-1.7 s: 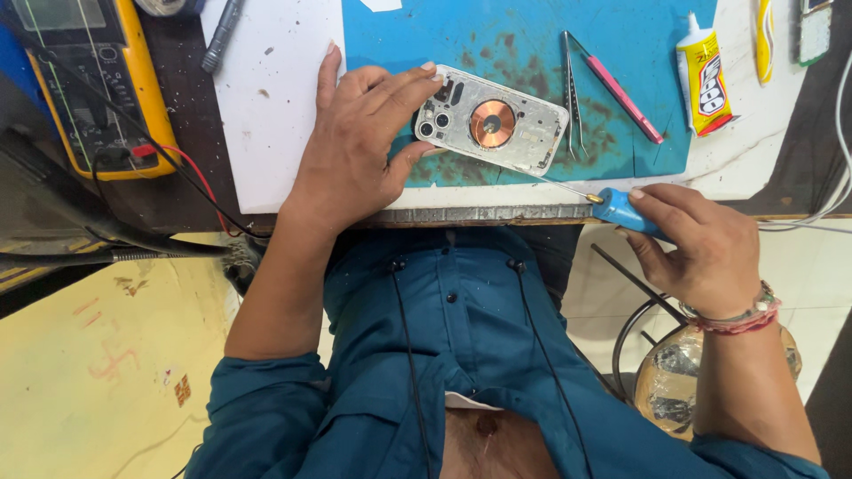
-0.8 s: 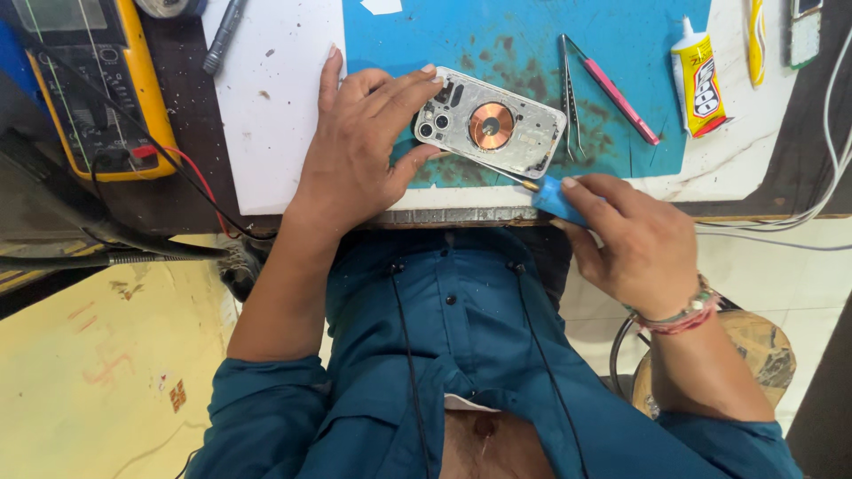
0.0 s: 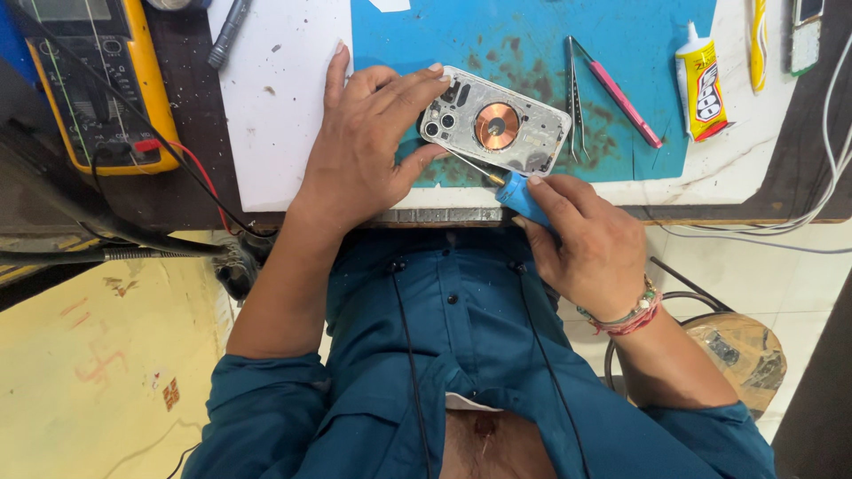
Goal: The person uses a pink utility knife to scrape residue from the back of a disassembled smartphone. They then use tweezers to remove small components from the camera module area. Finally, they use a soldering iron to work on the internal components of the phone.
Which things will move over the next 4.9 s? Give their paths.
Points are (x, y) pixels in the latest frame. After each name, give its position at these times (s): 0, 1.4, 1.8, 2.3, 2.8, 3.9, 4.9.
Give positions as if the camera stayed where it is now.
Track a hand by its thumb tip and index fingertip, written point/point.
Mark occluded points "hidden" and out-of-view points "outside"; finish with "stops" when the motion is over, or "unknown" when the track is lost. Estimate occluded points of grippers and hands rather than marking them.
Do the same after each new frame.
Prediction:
white smartphone with exposed copper coil: (495, 124) (481, 84) stops
blue rotary tool with metal tip: (526, 200) (528, 234) (521, 235) (528, 234) (529, 232) (517, 229) (619, 164)
left hand: (444, 153)/(442, 77) (428, 182)/(414, 98) (432, 177)/(416, 109) (434, 174)/(416, 107) (435, 172)/(417, 109) (435, 174)/(417, 107) (432, 168)/(422, 122)
right hand: (525, 220)/(533, 182) (516, 247)/(538, 216) (513, 251)/(531, 217) (510, 248)/(544, 211) (516, 241)/(540, 214) (503, 240)/(525, 210) (593, 172)/(640, 154)

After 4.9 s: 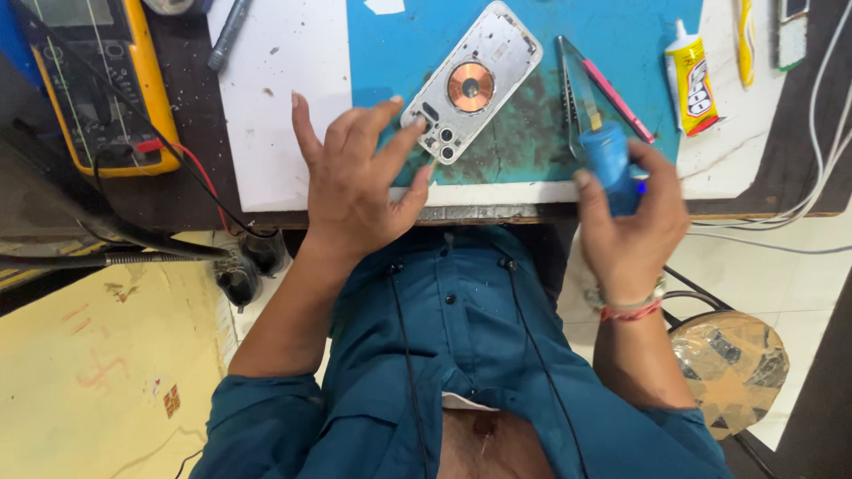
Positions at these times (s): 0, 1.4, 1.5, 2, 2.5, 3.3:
white smartphone with exposed copper coil: (471, 84) (481, 94) (525, 72) (651, 12) (774, 35) (485, 95)
blue rotary tool with metal tip: (608, 162) (806, 12) stops
left hand: (426, 170)/(415, 125) (476, 182)/(411, 92) (448, 175)/(391, 97) (356, 276)/(360, 259) (301, 265)/(335, 266) (384, 274)/(404, 280)
right hand: (585, 172)/(630, 153) (558, 78)/(531, 78) (585, 78)/(575, 62) (710, 52)/(698, 32) (824, 99)/(785, 87) (567, 122)/(600, 73)

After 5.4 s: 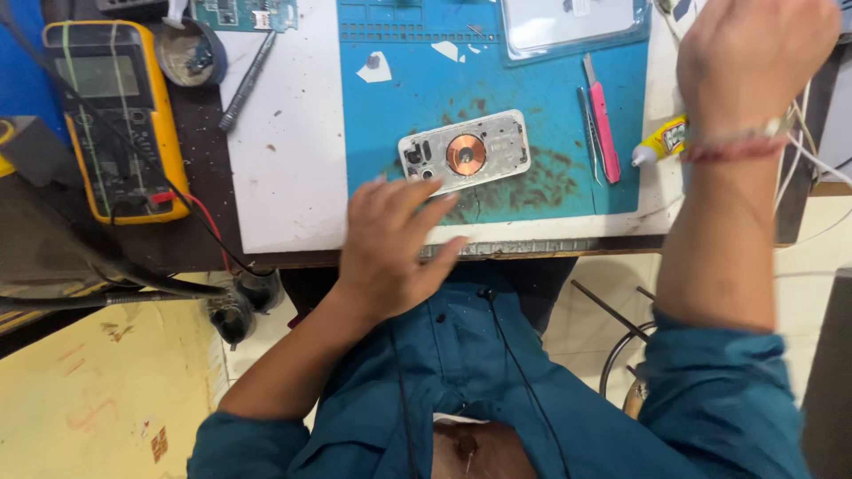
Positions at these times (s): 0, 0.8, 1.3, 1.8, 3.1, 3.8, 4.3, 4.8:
white smartphone with exposed copper coil: (465, 152) (466, 153) (467, 151) (468, 157) (460, 152) (444, 170) stops
blue rotary tool with metal tip: (710, 133) (710, 133) (710, 133) (710, 133) (710, 133) (710, 133) (710, 133) (707, 116)
white toothbrush: hidden (480, 111) (483, 108) (490, 112) (505, 123) (497, 183) (491, 163) (528, 110)
left hand: (459, 244)/(448, 198) (481, 206)/(454, 139) (485, 210)/(456, 135) (487, 212)/(457, 138) (464, 209)/(430, 149) (484, 225)/(457, 172) (487, 231)/(460, 173) (481, 223)/(453, 172)
right hand: (731, 4)/outside (479, 137)/(511, 108) (479, 134)/(512, 112) (493, 130)/(517, 115) (521, 150)/(524, 130) (525, 225)/(516, 193) (520, 201)/(513, 166) (677, 136)/(720, 99)

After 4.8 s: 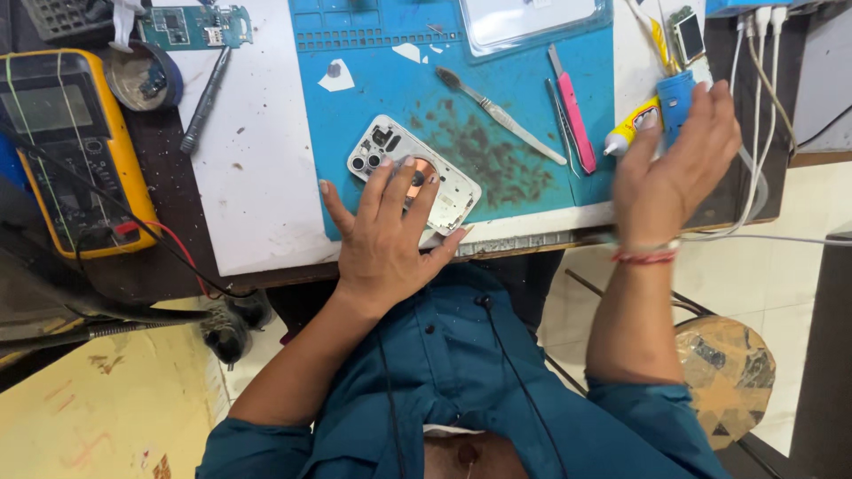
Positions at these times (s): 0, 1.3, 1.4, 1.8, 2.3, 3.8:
blue rotary tool with metal tip: (678, 113) (500, 238) stops
right hand: (651, 133)/(690, 95) (493, 249)/(511, 216) stops

